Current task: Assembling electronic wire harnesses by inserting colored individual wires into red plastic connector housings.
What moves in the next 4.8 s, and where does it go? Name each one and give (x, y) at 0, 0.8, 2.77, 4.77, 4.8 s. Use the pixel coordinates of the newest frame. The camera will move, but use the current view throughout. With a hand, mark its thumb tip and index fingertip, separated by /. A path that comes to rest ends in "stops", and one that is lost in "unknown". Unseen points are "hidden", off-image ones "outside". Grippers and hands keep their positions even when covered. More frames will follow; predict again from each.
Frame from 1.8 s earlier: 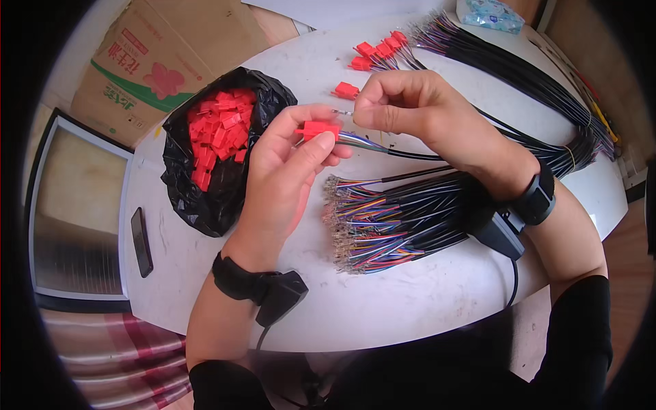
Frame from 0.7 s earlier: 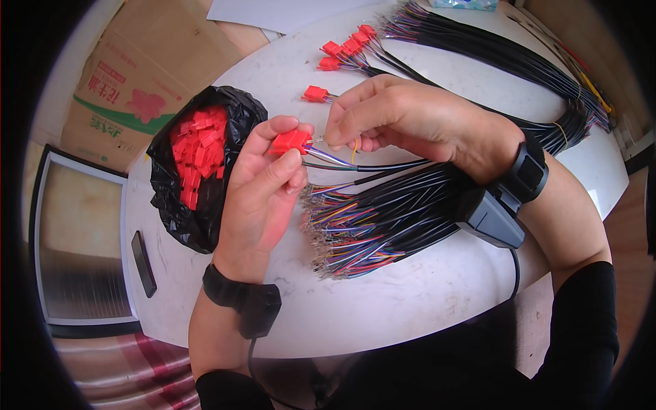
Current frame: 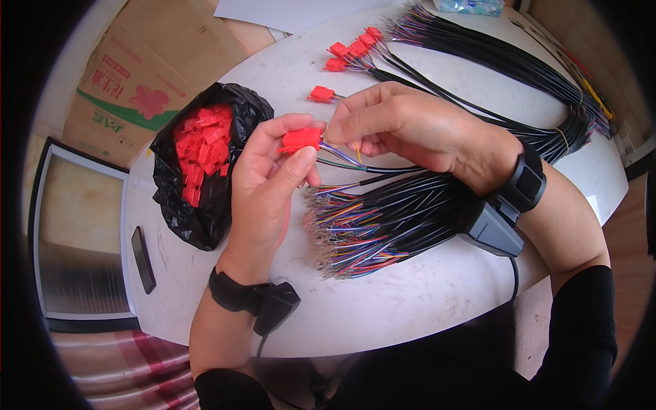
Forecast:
red connector with attached multicolored wire cable: (301, 139) (297, 138) (305, 139) (308, 117) (308, 117)
left hand: (311, 151)/(307, 117) (306, 146)/(303, 119) (316, 149)/(316, 121) (306, 147)/(312, 137) (306, 147)/(312, 140)
right hand: (338, 134)/(340, 143) (335, 131)/(341, 130) (335, 135)/(331, 144) (335, 121)/(336, 127) (335, 121)/(336, 127)

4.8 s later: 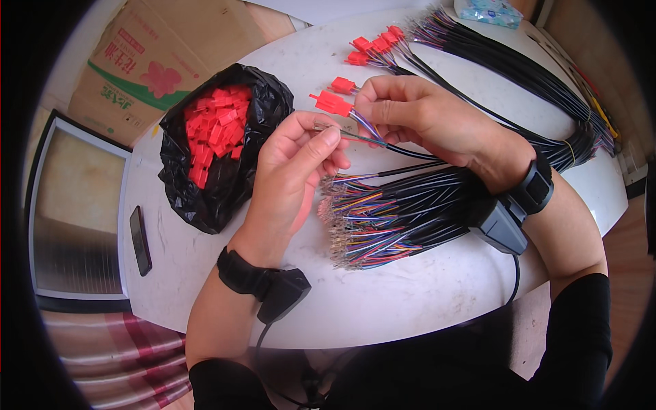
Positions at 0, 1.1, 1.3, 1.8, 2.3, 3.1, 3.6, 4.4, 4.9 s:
left hand: (329, 133)/(334, 127) (325, 136)/(333, 117) (323, 132)/(330, 117) (323, 129)/(326, 123) (321, 130)/(326, 118) (318, 130)/(322, 121) (329, 137)/(325, 115) (331, 136)/(321, 112) (323, 132)/(327, 122)
right hand: (360, 111)/(360, 117) (359, 110)/(359, 119) (359, 111)/(361, 119) (364, 110)/(364, 120) (358, 111)/(355, 118) (357, 115)/(356, 123) (355, 118)/(357, 125) (356, 133)/(356, 120) (357, 134)/(357, 125)

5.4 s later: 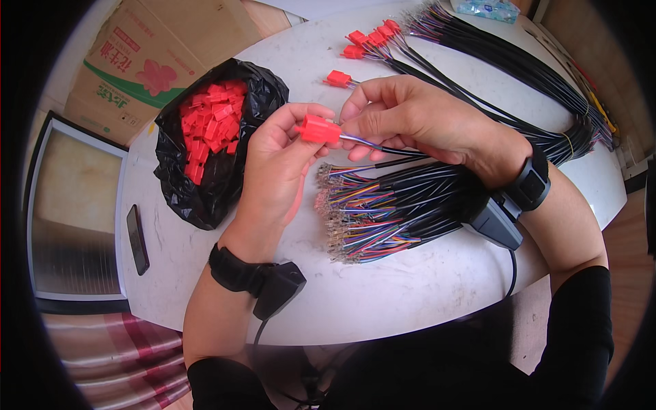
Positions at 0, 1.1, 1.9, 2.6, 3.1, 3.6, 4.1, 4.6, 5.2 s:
red connector with attached multicolored wire cable: (320, 130) (325, 131) (318, 142) (318, 145) (319, 125) (319, 124) (323, 135) (324, 133) (326, 124)
left hand: (323, 128)/(328, 112) (315, 111)/(322, 107) (315, 116)/(321, 124) (312, 119)/(321, 129) (317, 119)/(326, 111) (332, 143)/(328, 109) (332, 149)/(327, 126) (333, 144)/(325, 122) (333, 136)/(327, 106)
right hand: (351, 124)/(347, 127) (350, 116)/(342, 112) (343, 127)/(349, 120) (344, 123)/(351, 117) (349, 109)/(360, 117) (349, 107)/(361, 115) (355, 120)/(366, 121) (364, 123)/(376, 122) (356, 121)/(370, 131)

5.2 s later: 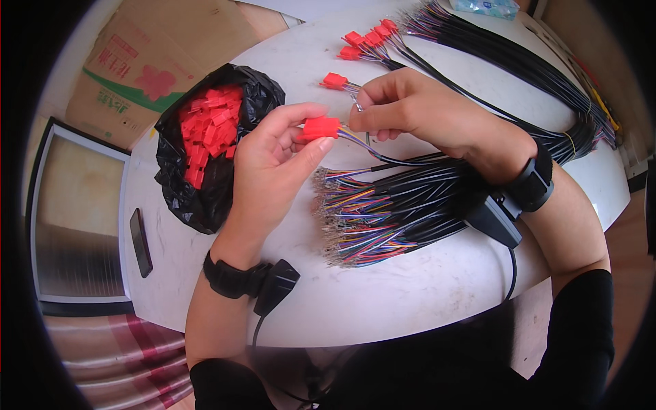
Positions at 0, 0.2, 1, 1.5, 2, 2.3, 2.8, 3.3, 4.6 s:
red connector with attached multicolored wire cable: (321, 128) (323, 125) (318, 126) (314, 125) (317, 129) (319, 136) (319, 154) stops
left hand: (329, 141)/(322, 110) (326, 141)/(324, 105) (324, 142)/(318, 108) (318, 140)/(311, 107) (323, 142)/(319, 114) (308, 131)/(310, 121) (320, 127)/(328, 125) (318, 125)/(319, 130) (315, 124)/(323, 123)
right hand: (352, 125)/(366, 134) (355, 122)/(363, 129) (346, 130)/(351, 137) (348, 128)/(357, 134) (349, 133)/(353, 138) (348, 126)/(346, 131) (347, 148)/(350, 149) (341, 137)/(343, 137) (340, 130)/(338, 130)

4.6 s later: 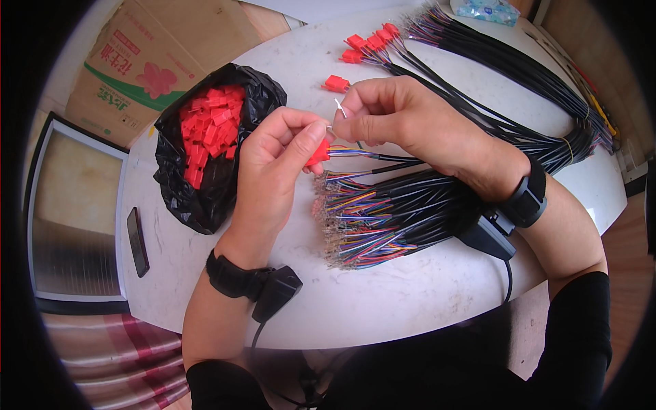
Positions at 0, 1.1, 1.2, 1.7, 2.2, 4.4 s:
red connector with attached multicolored wire cable: (319, 152) (317, 131) (317, 131) (318, 133) (317, 128) (317, 126)
left hand: (317, 125)/(324, 125) (322, 136)/(321, 116) (319, 138)/(321, 118) (316, 138)/(315, 115) (321, 133)/(320, 110) (325, 135)/(322, 107)
right hand: (341, 133)/(340, 132) (352, 116)/(360, 120) (358, 121)/(366, 120) (356, 126)/(370, 123) (352, 127)/(358, 133) (354, 129)/(358, 135)

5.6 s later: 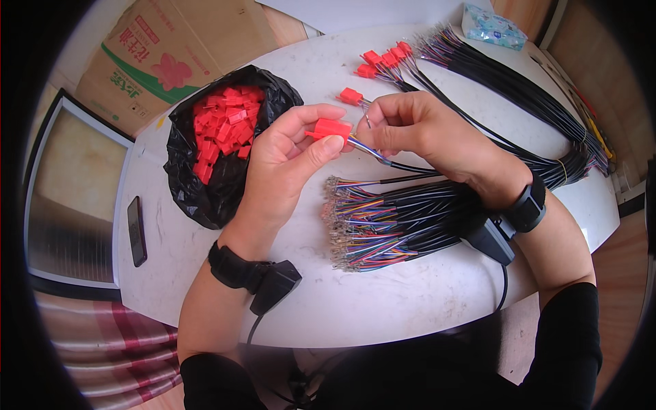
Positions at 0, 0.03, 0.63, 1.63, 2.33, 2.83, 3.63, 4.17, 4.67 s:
right hand: (364, 137)/(365, 143) (365, 137)/(365, 143) (368, 135)/(380, 141) (373, 135)/(371, 140) (365, 138)/(368, 144) (366, 131)/(364, 136) (361, 140)/(364, 147) stops

